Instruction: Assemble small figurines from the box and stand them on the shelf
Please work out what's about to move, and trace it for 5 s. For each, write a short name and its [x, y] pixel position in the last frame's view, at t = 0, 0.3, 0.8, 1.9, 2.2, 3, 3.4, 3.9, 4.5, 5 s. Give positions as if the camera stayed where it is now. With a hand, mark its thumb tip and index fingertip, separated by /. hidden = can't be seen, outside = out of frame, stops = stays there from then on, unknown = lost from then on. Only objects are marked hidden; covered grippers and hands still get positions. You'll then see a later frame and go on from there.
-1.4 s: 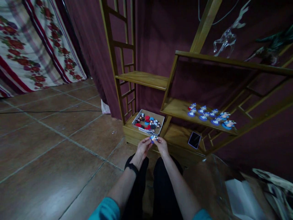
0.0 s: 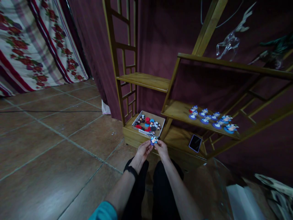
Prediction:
white and blue figurine on purple base: [154, 141] [154, 141] [153, 141] [153, 141] [153, 141] [154, 142] [155, 141] [156, 142] [157, 148] [161, 151]
left hand: [151, 142]/[151, 141] [150, 142]/[151, 140] [150, 143]/[151, 140] [151, 144]/[149, 140] [152, 144]/[150, 140] [152, 144]/[151, 140] [152, 144]/[152, 141] [153, 144]/[153, 142] [154, 154]/[154, 146] [158, 157]/[157, 149]
right hand: [154, 143]/[155, 141] [154, 143]/[155, 141] [156, 143]/[155, 142] [154, 143]/[155, 139] [154, 144]/[155, 140] [154, 144]/[155, 141] [155, 142]/[156, 140] [156, 143]/[156, 140] [155, 151]/[156, 147] [160, 154]/[161, 150]

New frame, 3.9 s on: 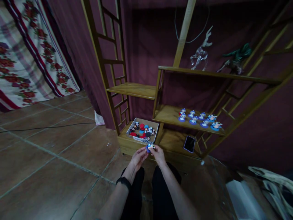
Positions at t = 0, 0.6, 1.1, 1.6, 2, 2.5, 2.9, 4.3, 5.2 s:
white and blue figurine on purple base: [150, 148] [151, 154] [156, 157] [162, 143] [168, 117] [162, 111] stops
left hand: [147, 151]/[147, 148] [149, 160]/[148, 152] [152, 163]/[152, 155] [152, 150]/[152, 144] [144, 154]/[146, 147] [143, 152]/[145, 147] [143, 150]/[145, 147] [144, 150]/[146, 149] [144, 151]/[147, 150]
right hand: [150, 149]/[150, 146] [149, 157]/[150, 153] [154, 159]/[155, 156] [162, 145]/[162, 141] [167, 118]/[168, 116] [161, 113]/[162, 111] [161, 114]/[161, 112] [160, 116]/[161, 111] [160, 116]/[161, 111]

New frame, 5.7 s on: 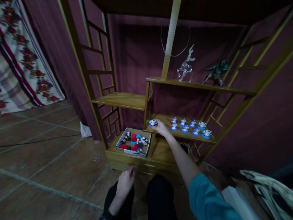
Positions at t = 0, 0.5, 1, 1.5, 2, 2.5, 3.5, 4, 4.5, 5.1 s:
small white and black figurine: hidden hidden hidden hidden hidden hidden [127, 138] [120, 138] stops
left hand: [134, 169]/[137, 168] [132, 170]/[136, 169] [127, 167]/[129, 165] [128, 144]/[126, 142] [124, 139]/[123, 136] [122, 138]/[121, 136] [125, 140]/[124, 137] [120, 140]/[119, 136] stops
right hand: [152, 127]/[153, 120] [152, 128]/[153, 121] [155, 129]/[157, 121] [141, 149]/[138, 146] [141, 142]/[139, 140] [136, 145]/[137, 141] [128, 143]/[128, 136] [145, 138]/[144, 136] [143, 138]/[142, 136] [143, 138]/[141, 136]

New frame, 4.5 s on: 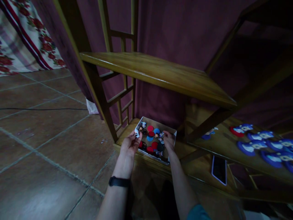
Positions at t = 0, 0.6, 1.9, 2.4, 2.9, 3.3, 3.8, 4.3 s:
small white and black figurine: [137, 133] [135, 134] [134, 132] [135, 132] [134, 132] [132, 131] stops
left hand: [137, 137]/[135, 130] [136, 136]/[134, 130] [134, 134]/[133, 131] [135, 134]/[134, 132] [134, 134]/[133, 132] [132, 134]/[131, 131] stops
right hand: [165, 135]/[163, 132] [164, 136]/[162, 132] [151, 140]/[152, 135] [150, 139]/[149, 138] [162, 139]/[160, 135] [164, 136]/[161, 134] [168, 138]/[164, 135] [155, 150]/[154, 142]

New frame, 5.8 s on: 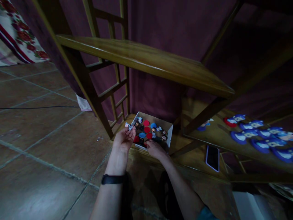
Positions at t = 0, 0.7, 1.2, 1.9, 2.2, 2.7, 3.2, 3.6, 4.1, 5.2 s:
small white and black figurine: [129, 126] [129, 127] [127, 127] [136, 127] [145, 136] [160, 163] [167, 180] [171, 184] [172, 181] [168, 175]
light blue round base: [142, 135] [142, 135] [141, 136] [147, 137] [155, 149] [160, 170] [161, 186] [165, 193] [165, 188] [163, 186]
left hand: [129, 129]/[129, 126] [129, 129]/[128, 126] [128, 129]/[127, 127] [138, 129]/[138, 127] [148, 139]/[146, 137] [165, 170]/[161, 165] [169, 191]/[167, 183] [171, 203]/[162, 183] [166, 194]/[162, 185] [167, 193]/[162, 185]
right hand: [148, 147]/[143, 145] [154, 147]/[149, 148] [145, 138]/[140, 134] [151, 138]/[148, 134] [159, 149]/[157, 145] [163, 169]/[160, 160] [167, 189]/[163, 179] [168, 192]/[167, 183] [170, 187]/[168, 176] [167, 180]/[167, 170]

